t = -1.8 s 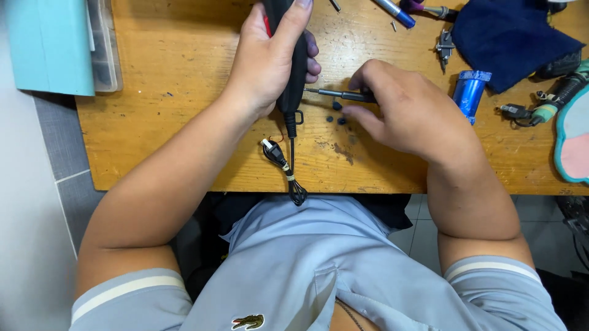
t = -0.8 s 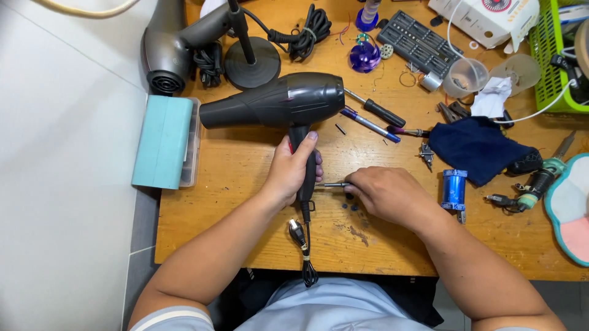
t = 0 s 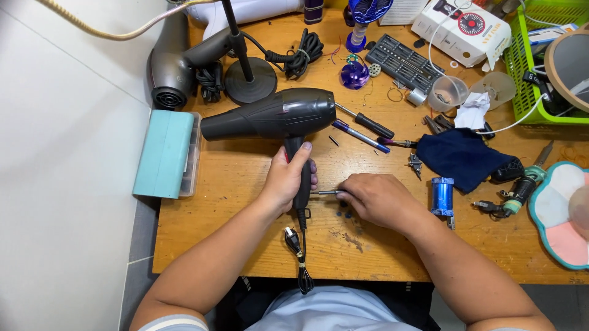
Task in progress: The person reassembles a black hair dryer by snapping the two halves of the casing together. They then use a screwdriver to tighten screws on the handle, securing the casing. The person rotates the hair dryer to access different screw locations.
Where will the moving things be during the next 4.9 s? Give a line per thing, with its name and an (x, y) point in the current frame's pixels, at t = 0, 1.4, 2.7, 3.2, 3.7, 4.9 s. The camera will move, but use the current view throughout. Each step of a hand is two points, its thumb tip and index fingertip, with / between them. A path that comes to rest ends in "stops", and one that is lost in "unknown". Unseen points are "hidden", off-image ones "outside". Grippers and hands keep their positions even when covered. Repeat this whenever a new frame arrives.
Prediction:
black hair dryer: (287, 118) (289, 122) (289, 126) (295, 130) (296, 125) (289, 136)
slim gray precision screwdriver: (339, 192) (346, 200) (339, 201) (340, 209) stops
left hand: (310, 142)/(305, 153) (312, 148)/(308, 157) (312, 151)/(309, 158) (318, 158)/(316, 163) (320, 159)/(320, 168) (312, 157)/(307, 163)
right hand: (340, 197)/(346, 194) (339, 205)/(344, 199) (339, 206)/(343, 202) (340, 214)/(343, 209) (338, 212)/(336, 212) (329, 216)/(337, 211)

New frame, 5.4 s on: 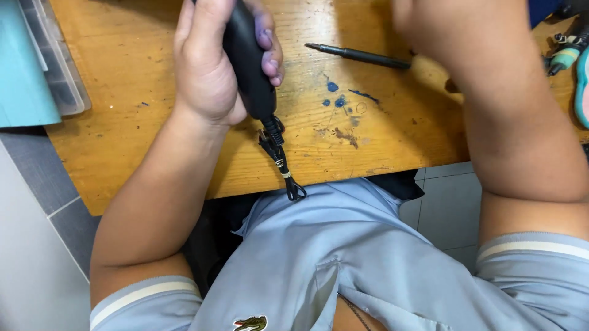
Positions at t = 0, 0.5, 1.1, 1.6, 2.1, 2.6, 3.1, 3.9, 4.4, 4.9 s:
black hair dryer: (247, 57) (253, 65) (259, 69) (264, 72) (266, 74) (269, 79) (274, 80) (275, 77) (275, 75) (279, 79)
left hand: outside/(236, 7) (236, 2)/(259, 23) (247, 9)/(273, 32) (259, 12)/(280, 41) (262, 16)/(281, 41) (274, 21)/(284, 53) (277, 21)/(284, 50) (279, 14)/(280, 47) (282, 11)/(282, 39) (290, 14)/(289, 46)

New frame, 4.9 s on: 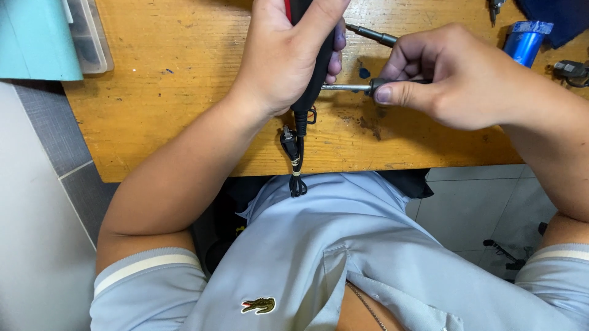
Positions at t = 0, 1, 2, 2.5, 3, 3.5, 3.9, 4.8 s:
black hair dryer: (319, 61) (318, 61) (320, 60) (316, 34) outside outside outside outside
screwdriver with thick black handle: (377, 87) (374, 87) (382, 83) (385, 78) (380, 74) (379, 71) (385, 78) (384, 75)
left hand: outside/(334, 27) outside/(328, 19) outside/(335, 24) outside/(337, 25) outside/(343, 7) outside outside/(336, 21) outside/(331, 10)
right hand: (380, 98)/(389, 88) (381, 82)/(390, 72) (383, 94)/(378, 80) (381, 96)/(384, 75) (379, 80)/(387, 60) (391, 66)/(395, 53) (383, 92)/(389, 87) (378, 82)/(401, 62)

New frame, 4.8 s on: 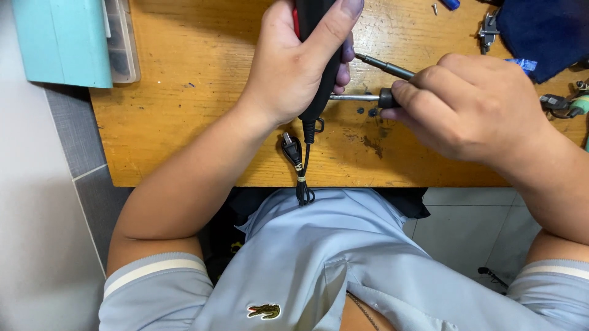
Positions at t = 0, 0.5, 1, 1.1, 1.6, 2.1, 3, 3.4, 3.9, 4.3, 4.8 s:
black hair dryer: (318, 23) (320, 29) (319, 31) (317, 32) (317, 53) (293, 73) (285, 79) (290, 81) (296, 79) (303, 78) (316, 78)
screwdriver with thick black handle: (387, 97) (386, 105) (387, 105) (389, 105) (392, 110) (420, 127) (393, 138) (395, 135) (399, 130) (389, 127) (384, 112)
left hand: (355, 2)/(345, 39) (358, 12)/(348, 48) (358, 14)/(347, 45) (356, 14)/(347, 42) (352, 17)/(344, 46) (293, 21)/(311, 67) (272, 37)/(298, 78) (283, 36)/(307, 76) (290, 28)/(317, 69) (307, 27)/(323, 61) (341, 24)/(335, 47)
right hand: (381, 104)/(403, 87) (388, 116)/(397, 96) (390, 117)/(394, 93) (386, 123)/(402, 93) (387, 124)/(398, 98) (416, 128)/(430, 103) (400, 140)/(402, 129) (401, 142)/(404, 124) (402, 139)/(407, 120) (407, 129)/(401, 118) (408, 105)/(388, 105)

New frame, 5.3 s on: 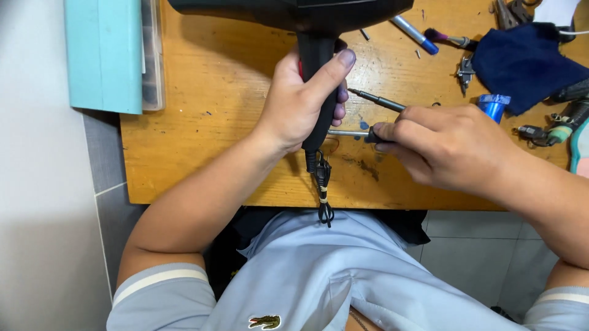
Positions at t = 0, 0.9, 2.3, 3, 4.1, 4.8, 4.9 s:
black hair dryer: (313, 18) (315, 12) (333, 34) (338, 65) (307, 9) (306, 84) (309, 88)
slim gray precision screwdriver: (387, 103) (387, 103) (387, 103) (387, 103) (387, 103) (378, 98) (368, 110)
screwdriver with thick black handle: (375, 135) (376, 137) (372, 133) (376, 139) (387, 130) (359, 137) (359, 137)
left hand: (349, 57)/(341, 70) (355, 66)/(344, 88) (362, 77)/(342, 98) (365, 89)/(339, 92) (338, 46)/(325, 49) (315, 39)/(315, 51) (315, 41)/(317, 56)
right hand: (387, 140)/(385, 131) (372, 144)/(375, 133) (364, 142)/(369, 135) (361, 155)/(370, 132) (381, 137)/(389, 118) (385, 111)/(383, 87) (392, 117)/(377, 97)

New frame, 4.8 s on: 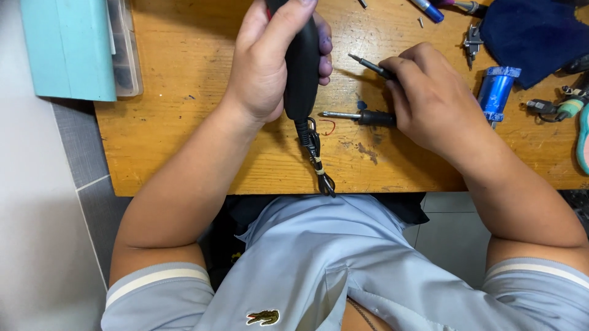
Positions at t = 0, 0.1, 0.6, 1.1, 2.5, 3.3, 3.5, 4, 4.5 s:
black hair dryer: (302, 57) (305, 62) (309, 72) (311, 78) (316, 76) outside outside outside (308, 11)
slim gray precision screwdriver: (385, 72) (374, 85) (349, 100) (353, 102) (352, 109) (355, 106) (357, 110) (361, 113) (348, 105)
left hand: (311, 1)/(312, 18) (311, 4)/(314, 23) (313, 13)/(317, 29) (321, 20)/(329, 47) (341, 32)/(334, 61) (345, 24)/(339, 44) (356, 47)/(348, 64) (365, 69)/(360, 57) (338, 26)/(330, 51)
right hand: (389, 87)/(387, 60) (397, 94)/(381, 71) (412, 96)/(368, 94) (388, 96)/(378, 94) (363, 111)/(369, 111) (361, 113)/(360, 107) (359, 114)/(357, 118) (362, 112)/(370, 118) (357, 108)/(371, 104)

